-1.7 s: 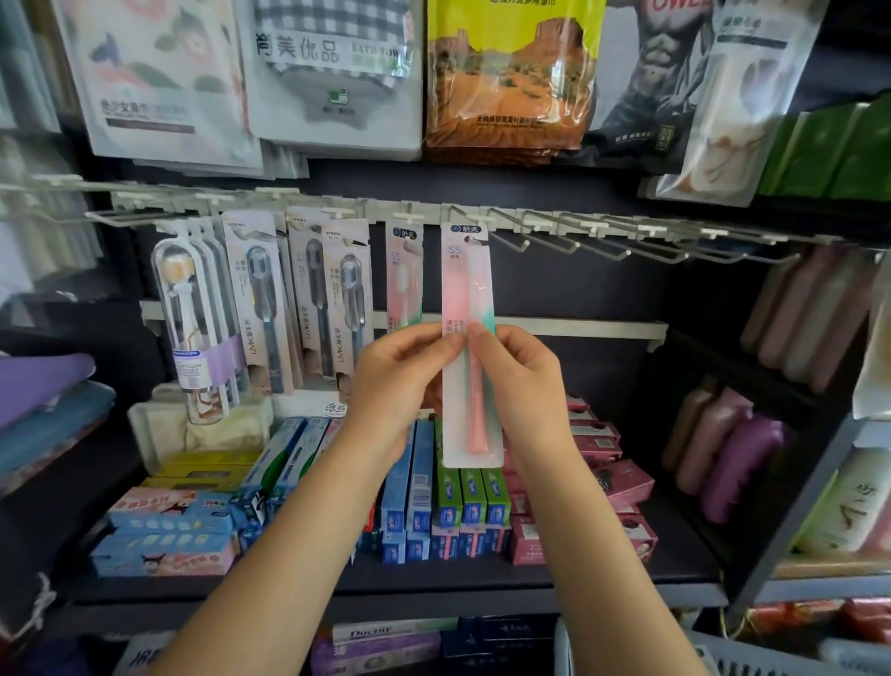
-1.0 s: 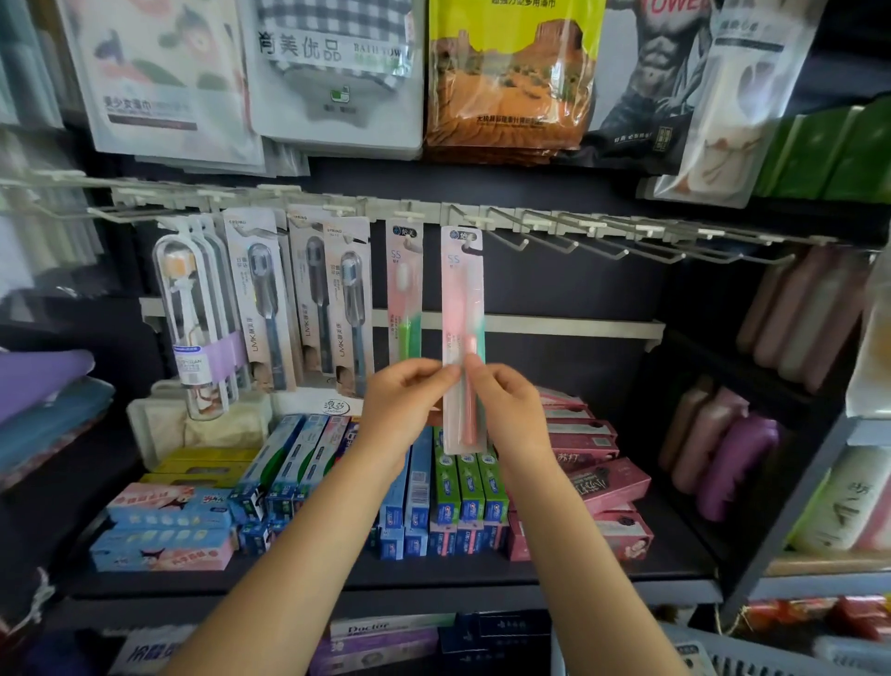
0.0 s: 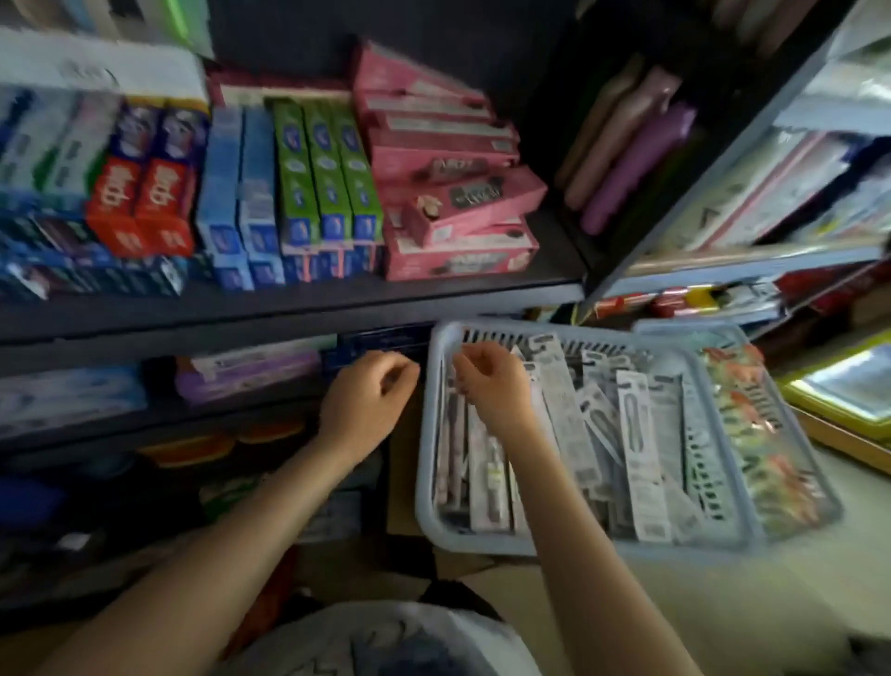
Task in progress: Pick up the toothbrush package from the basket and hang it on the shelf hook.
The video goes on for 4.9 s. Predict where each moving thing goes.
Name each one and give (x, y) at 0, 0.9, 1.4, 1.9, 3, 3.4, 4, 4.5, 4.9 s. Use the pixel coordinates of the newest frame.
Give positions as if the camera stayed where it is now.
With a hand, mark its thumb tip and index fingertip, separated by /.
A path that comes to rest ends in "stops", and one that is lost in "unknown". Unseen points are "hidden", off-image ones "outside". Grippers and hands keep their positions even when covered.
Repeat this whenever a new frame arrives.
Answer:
pink package with green toothbrush: hidden hidden hidden hidden (622, 423) (629, 422) (665, 435) (564, 282) outside
pink package with lilac toothbrush: hidden (552, 377) (528, 403) (536, 398) (585, 390) (594, 380) (594, 379) (418, 227) outside
pink package with pale pink toothbrush: hidden (525, 447) (526, 445) (530, 441) (560, 426) (576, 412) (576, 355) (391, 227) outside
pink package with coral toothbrush: hidden hidden hidden hidden (502, 420) (540, 409) (533, 387) (311, 260) outside
left hand: (414, 362)/(414, 366) (477, 451)/(430, 412) (474, 450)/(432, 411) (479, 451)/(436, 412) (526, 398)/(519, 394) (576, 420)/(569, 404) (592, 396)/(572, 364) (451, 286)/(397, 234) outside
right hand: (457, 355)/(457, 365) (505, 448)/(538, 384) (505, 454)/(539, 397) (512, 449)/(534, 408) (564, 377)/(558, 382) (577, 363)/(564, 364) (575, 351)/(566, 366) (521, 252)/(510, 258) outside

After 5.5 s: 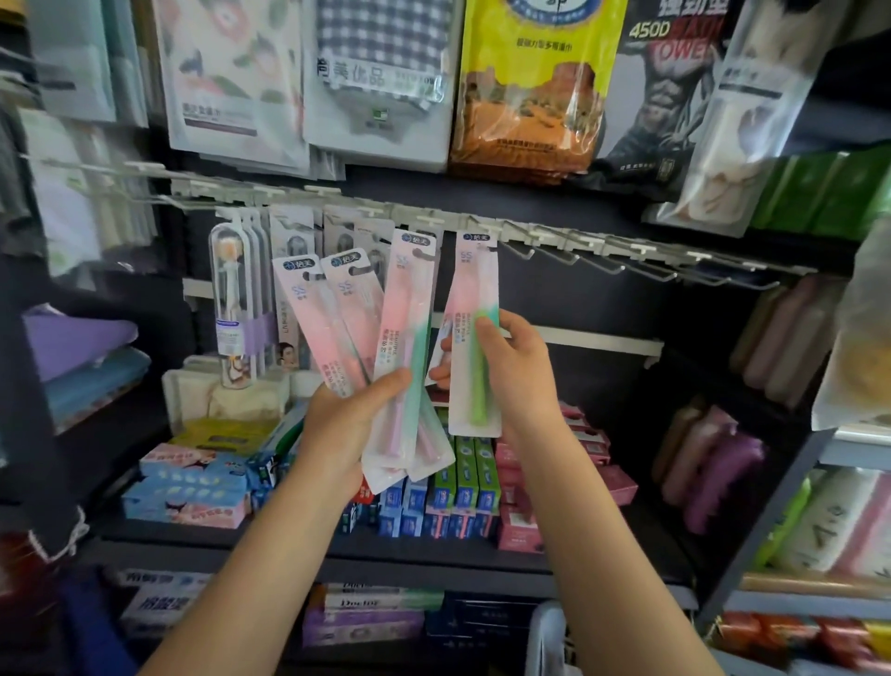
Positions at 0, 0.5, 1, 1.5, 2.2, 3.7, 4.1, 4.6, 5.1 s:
pink package with green toothbrush: (475, 334) (459, 331) (459, 307) (459, 307) (459, 307) hidden hidden hidden hidden
pink package with lilac toothbrush: (402, 348) (390, 352) (414, 355) (464, 350) (471, 328) hidden hidden hidden hidden
pink package with pale pink toothbrush: (373, 342) (365, 339) (385, 340) (393, 374) (390, 375) (473, 333) (469, 328) (468, 311) (468, 311)
pink package with coral toothbrush: (327, 360) (323, 362) (335, 360) (337, 374) (336, 375) (377, 382) (377, 381) (399, 400) (424, 361)
left hand: (409, 378)/(392, 356) (395, 382)/(379, 359) (412, 384)/(397, 365) (399, 373)/(385, 361) (393, 375)/(380, 362) (406, 370)/(421, 381) (407, 371)/(420, 384) (401, 382)/(409, 384) (419, 356)/(427, 352)
right hand: (482, 321)/(471, 320) (467, 332)/(456, 358) (408, 366)/(402, 378) (462, 355)/(453, 357) (468, 313)/(457, 330) (479, 326)/(468, 324) (478, 315)/(464, 320) (475, 381)/(493, 382) (428, 379)/(421, 377)

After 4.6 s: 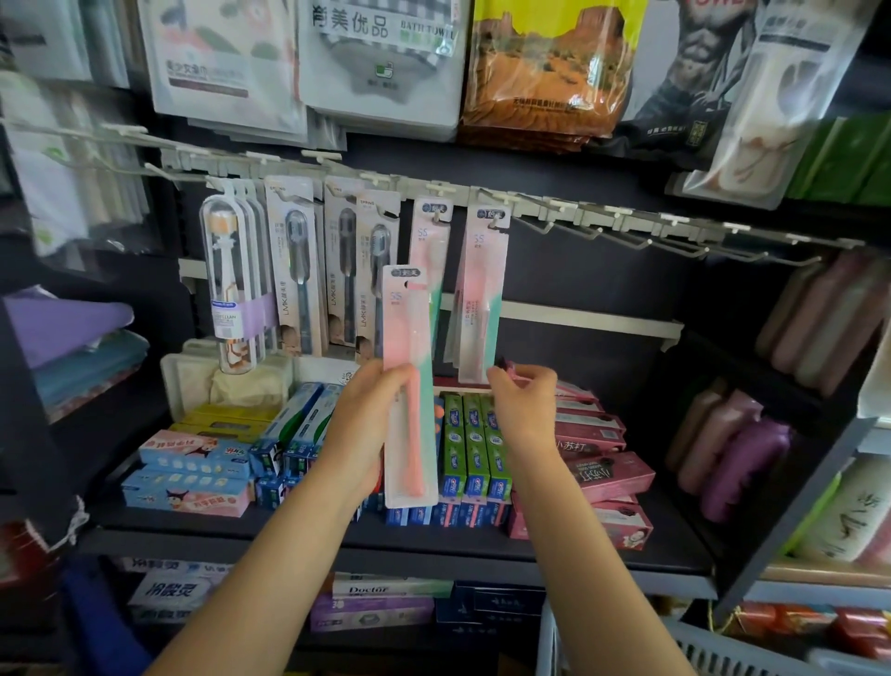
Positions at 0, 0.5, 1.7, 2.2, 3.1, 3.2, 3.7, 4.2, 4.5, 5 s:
pink package with coral toothbrush: (408, 386) (435, 344) (422, 293) (428, 276) stops
left hand: (411, 366)/(419, 368) (430, 338)/(439, 334) (401, 377)/(405, 383) (453, 442)/(441, 452) outside outside outside outside outside outside
right hand: (488, 366)/(507, 366) (439, 363)/(432, 361) (417, 380)/(405, 397) (485, 462)/(473, 480) outside outside outside outside outside outside

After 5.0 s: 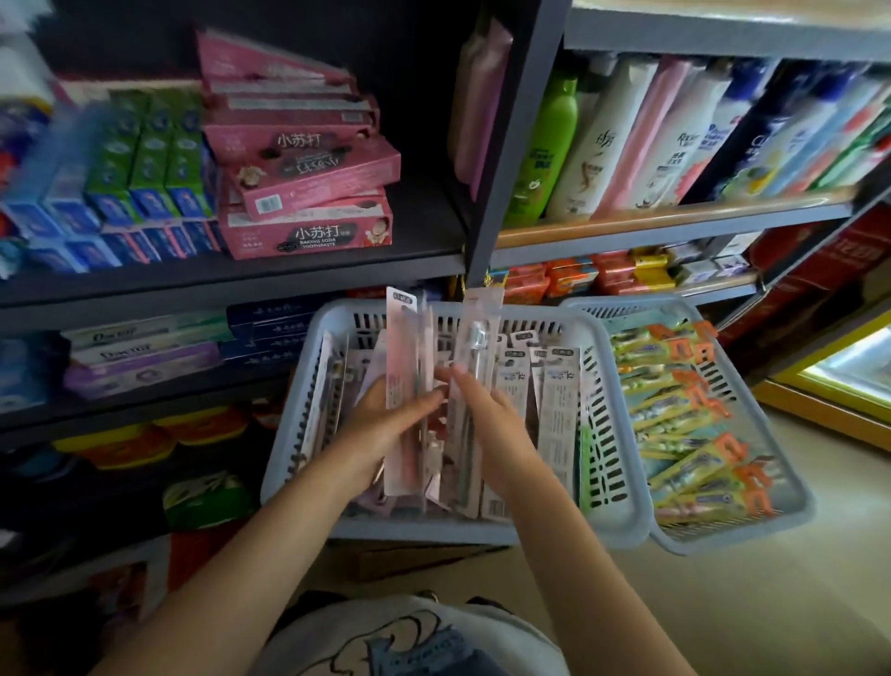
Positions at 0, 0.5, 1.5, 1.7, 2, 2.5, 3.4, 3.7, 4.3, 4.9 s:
pink package with coral toothbrush: (404, 393) (364, 373) (310, 363) (283, 299) (72, 157) outside outside outside outside outside
beige package with gray-green toothbrush: (472, 397) (421, 410) (363, 383) (346, 333) (196, 226) outside outside outside outside outside
beige package with blue-gray toothbrush: hidden hidden (483, 405) (426, 343) (180, 242) outside outside outside outside hidden
pale pink package with white toothbrush: (432, 411) (380, 409) (327, 397) (309, 343) (124, 228) outside outside outside outside outside
left hand: (444, 389)/(429, 370) (402, 394)/(413, 387) (358, 386)/(387, 388) (353, 356)/(375, 365) (202, 245)/(168, 215) outside outside outside outside outside
right hand: (450, 364)/(438, 380) (422, 375)/(410, 395) (485, 373)/(477, 379) (441, 290)/(443, 297) (232, 177)/(237, 176) outside outside outside outside outside

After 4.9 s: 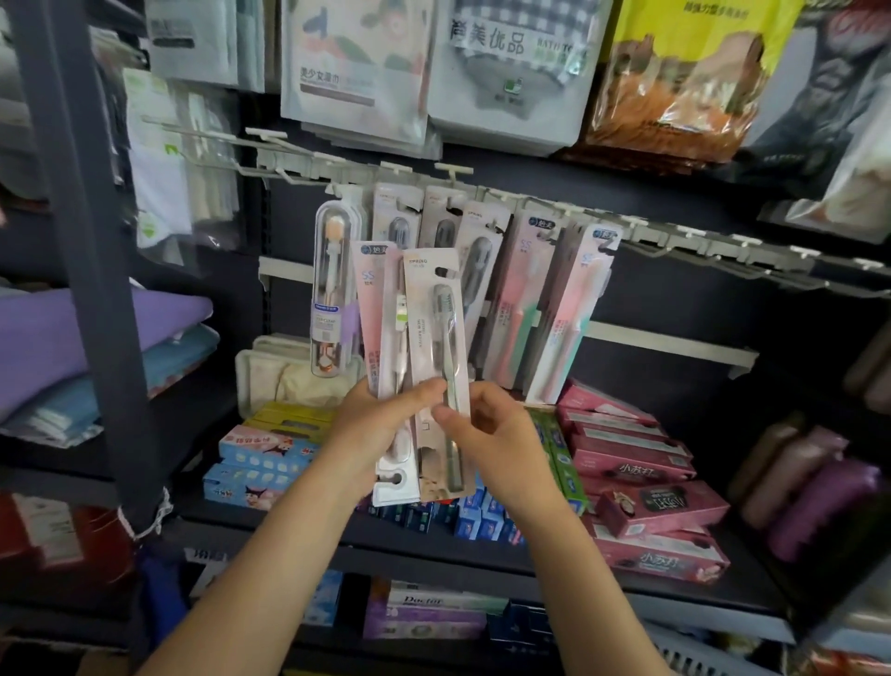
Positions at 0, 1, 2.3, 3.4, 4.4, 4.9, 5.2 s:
pink package with coral toothbrush: (372, 342) (310, 325) (415, 357) (478, 391) (588, 393) (584, 386) (581, 379)
beige package with gray-green toothbrush: (440, 374) (440, 301) (480, 289) stops
pale pink package with white toothbrush: (397, 376) (343, 363) (431, 436) (715, 403) outside outside outside
left hand: (445, 380)/(428, 365) (373, 347)/(370, 345) (457, 415)/(439, 410) (577, 382)/(555, 377) (663, 385)/(656, 395) (655, 378)/(654, 389) (652, 371)/(647, 381)
right hand: (433, 397)/(444, 407) (443, 289)/(444, 302) (476, 350)/(478, 380) (659, 434)/(648, 427) (761, 357)/(733, 398) (733, 359)/(737, 399) (717, 319)/(736, 360)

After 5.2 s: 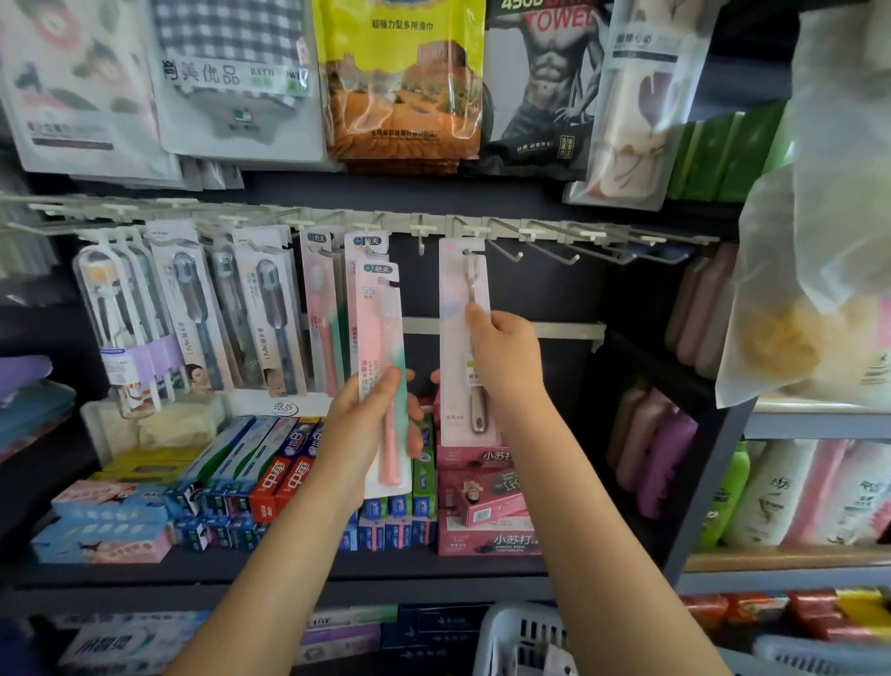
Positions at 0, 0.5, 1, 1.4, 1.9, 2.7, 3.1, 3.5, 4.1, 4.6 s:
pink package with coral toothbrush: (383, 379) (393, 380) (406, 379) (417, 351) (423, 340) (419, 335) (418, 321) (379, 356) hidden hidden
pale pink package with white toothbrush: (466, 343) (430, 296) (430, 296) (430, 296) (430, 296) (430, 296) (430, 296) (430, 296) hidden hidden
left hand: (396, 364)/(409, 374) (404, 380)/(408, 378) (385, 392)/(394, 394) (389, 358)/(396, 361) (398, 347)/(402, 365) (403, 400)/(408, 405) (403, 400)/(404, 406) (474, 640)/(469, 647) outside outside
right hand: (463, 305)/(478, 341) (482, 367)/(497, 359) (417, 361)/(411, 385) (430, 320)/(415, 338) (435, 309)/(420, 322) (426, 395)/(411, 414) (424, 406)/(414, 425) (556, 652)/outside outside outside

